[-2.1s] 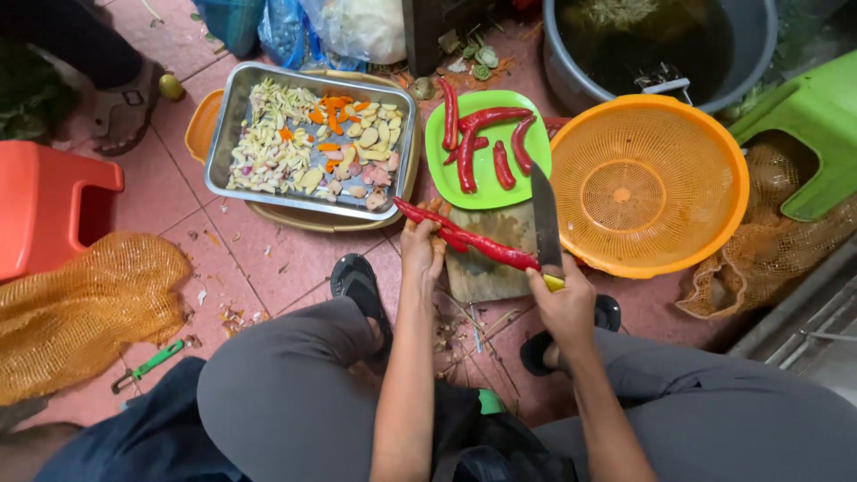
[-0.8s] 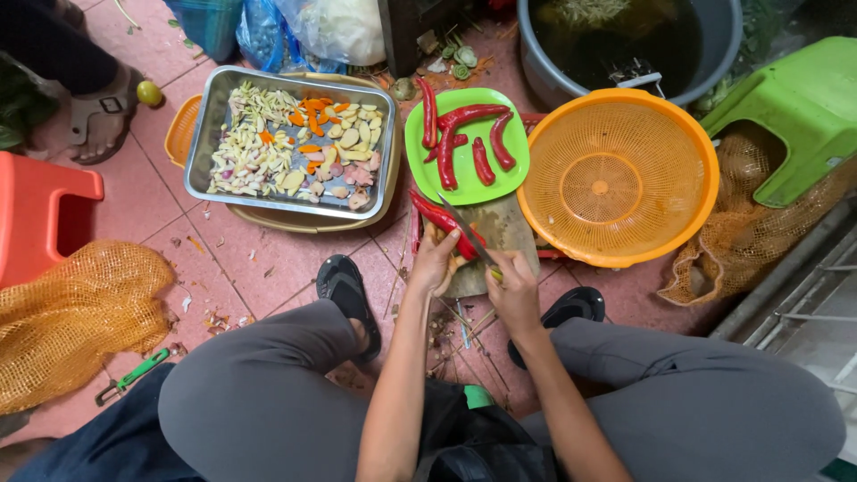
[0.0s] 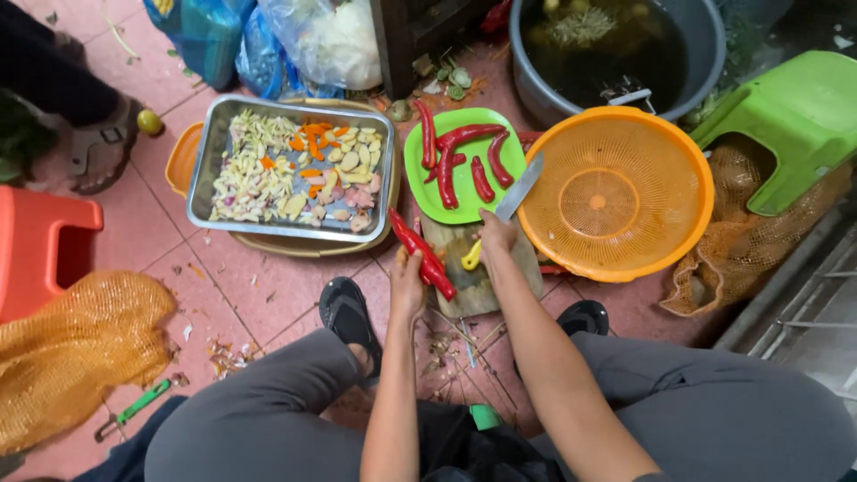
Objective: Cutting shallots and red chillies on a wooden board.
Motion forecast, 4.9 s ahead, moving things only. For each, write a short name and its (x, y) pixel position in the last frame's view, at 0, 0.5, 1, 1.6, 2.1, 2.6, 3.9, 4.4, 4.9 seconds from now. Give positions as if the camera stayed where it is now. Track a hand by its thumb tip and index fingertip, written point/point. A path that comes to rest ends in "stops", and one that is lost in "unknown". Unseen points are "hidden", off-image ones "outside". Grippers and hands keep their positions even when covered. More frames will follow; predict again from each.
knife with yellow handle: (509, 204) (636, 194) (765, 140) (507, 148) (484, 258) (470, 268) (502, 273) (530, 263) hidden
green plastic plate: (463, 165) (568, 157) (689, 135) (448, 125) (453, 138) stops
small bunch of red chillies: (420, 256) (440, 256) (457, 256) (447, 249) (443, 250) (434, 267) (467, 262) (460, 270) (462, 254)
pile of whole red chillies: (459, 153) (543, 151) (569, 213) stops
single long red chilli: (431, 265) (446, 266) (460, 265) (451, 261) (453, 260) (446, 273) (475, 275) (480, 273) (613, 207)
left hand: (417, 251)/(421, 239) (438, 249)/(443, 242) (463, 257)/(462, 241) (448, 248)/(446, 240) (431, 245)/(443, 240) (417, 253)/(417, 246) (474, 251)/(467, 242) (440, 239)/(453, 239) (465, 263)/(453, 243)
right hand: (481, 207)/(485, 213) (598, 207)/(599, 206) (725, 188)/(743, 180) (484, 157)/(490, 164) (464, 289)/(472, 291) (470, 296)/(483, 285) (486, 301)/(504, 297) (504, 290)/(511, 289) (536, 289)/(552, 261)

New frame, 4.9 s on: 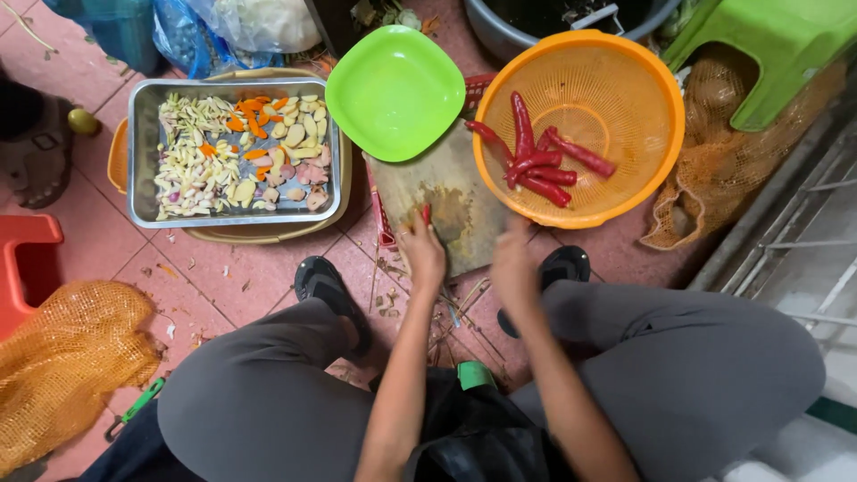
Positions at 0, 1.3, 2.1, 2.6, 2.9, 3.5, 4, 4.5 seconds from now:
knife with yellow handle: hidden (451, 233) (431, 214) (477, 231) (463, 243) (447, 231) (440, 230) (449, 241)
left hand: (430, 227)/(414, 208) (433, 226)/(432, 212) stops
right hand: (502, 245)/(515, 214) (473, 282)/(463, 240) (455, 252)/(439, 214) (476, 280)/(478, 239) (476, 279)/(479, 255) (459, 261)/(473, 263) (451, 257)/(465, 260) (463, 275)/(477, 279)

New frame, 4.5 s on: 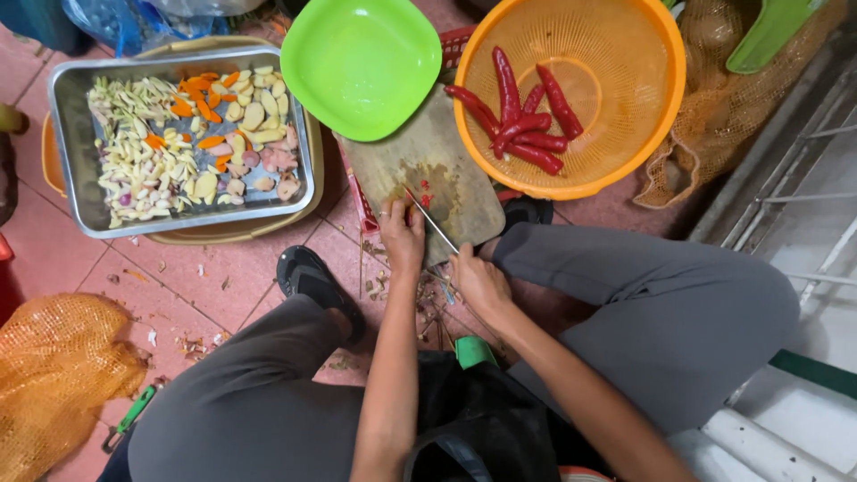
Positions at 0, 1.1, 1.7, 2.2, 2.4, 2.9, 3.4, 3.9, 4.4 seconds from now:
knife with yellow handle: (434, 224) (446, 227) (410, 200) (446, 196) (446, 197) (436, 214) (419, 199) (442, 213) (431, 210)
right hand: (452, 258)/(467, 260) (465, 263)/(478, 263) (431, 229)/(444, 229) (461, 232)/(475, 235) (461, 235)/(475, 237) (450, 244)/(465, 247) (432, 232)/(445, 233) (455, 246)/(467, 245) (458, 255)/(449, 217)

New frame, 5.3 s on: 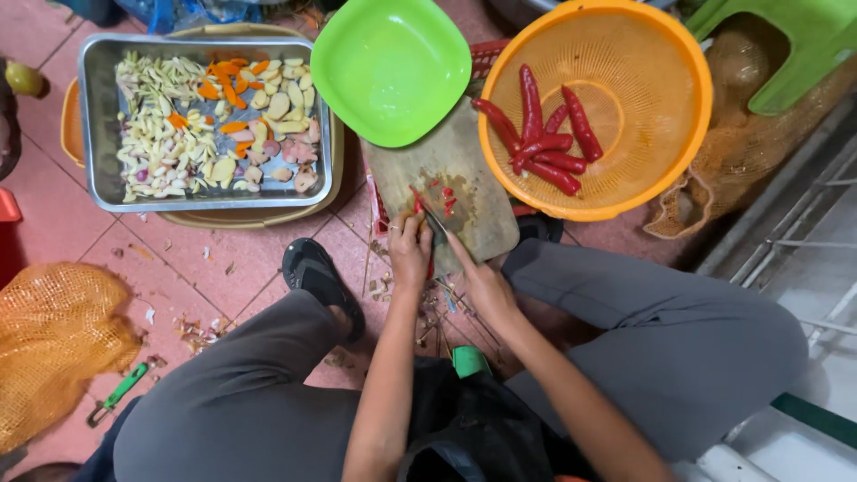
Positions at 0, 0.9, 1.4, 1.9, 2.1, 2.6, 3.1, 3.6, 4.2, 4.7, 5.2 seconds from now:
knife with yellow handle: (435, 221) (445, 227) (423, 208) (436, 225) (443, 219) (429, 214) (444, 223) (423, 211) (426, 215) (440, 226) (441, 235)
right hand: (472, 277)/(456, 235) (477, 280)/(463, 239) (453, 253)/(435, 211) (449, 273)/(450, 233) (455, 259)/(459, 220) (458, 255)/(435, 214) (476, 271)/(462, 235) (454, 251)/(433, 212) (455, 259)/(433, 217) (476, 277)/(458, 240) (473, 285)/(455, 246)

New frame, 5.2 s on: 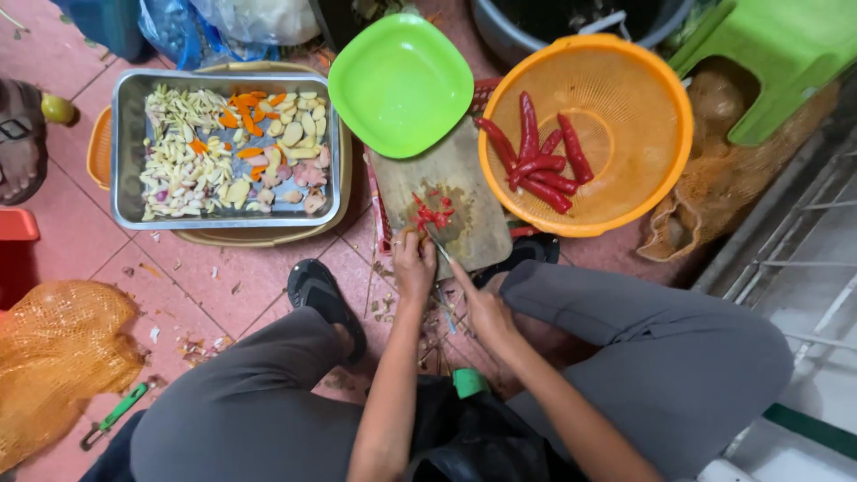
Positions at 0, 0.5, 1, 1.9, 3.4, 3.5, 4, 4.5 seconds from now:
knife with yellow handle: (441, 249) (431, 228) (454, 230) (453, 254) (459, 260) (452, 250) (459, 236) (434, 234)
right hand: (471, 298)/(454, 260) (464, 268)/(452, 229) (469, 273)/(475, 254) (467, 285)/(479, 287) (471, 288)/(482, 290) (466, 278)/(476, 282) (470, 263)/(479, 267) (450, 264)/(462, 262)

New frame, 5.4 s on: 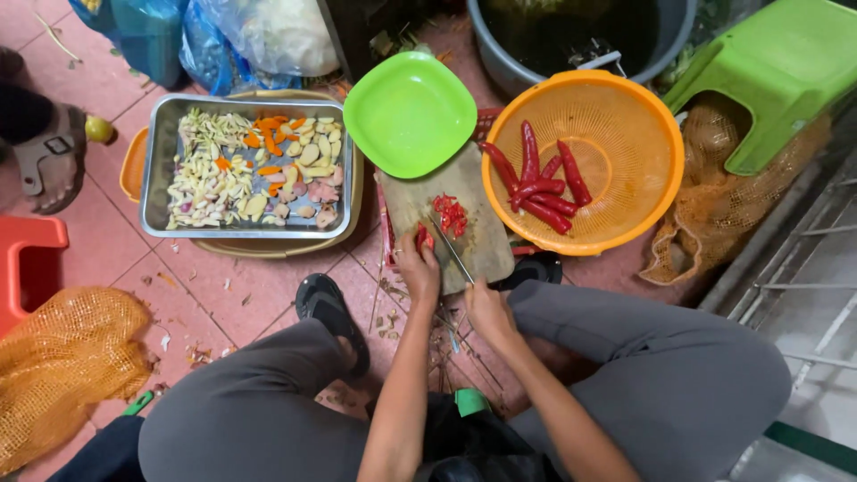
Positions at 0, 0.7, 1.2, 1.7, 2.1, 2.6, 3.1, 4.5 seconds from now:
knife with yellow handle: (453, 252) (451, 254) (450, 254) (455, 267) (449, 261) (457, 268) (441, 250) (430, 231)
left hand: (423, 246)/(414, 229) (434, 246)/(430, 237) (431, 244)/(428, 237) (431, 245)/(428, 238) (430, 245)/(428, 237) (432, 245)/(428, 238) (432, 244)/(428, 238) (434, 257)/(433, 247)
right hand: (469, 282)/(478, 287) (464, 284)/(475, 288) (463, 284)/(472, 290) (469, 296)/(478, 298) (461, 289)/(472, 293) (473, 305)/(483, 306) (452, 275)/(462, 275) (453, 283)/(447, 245)

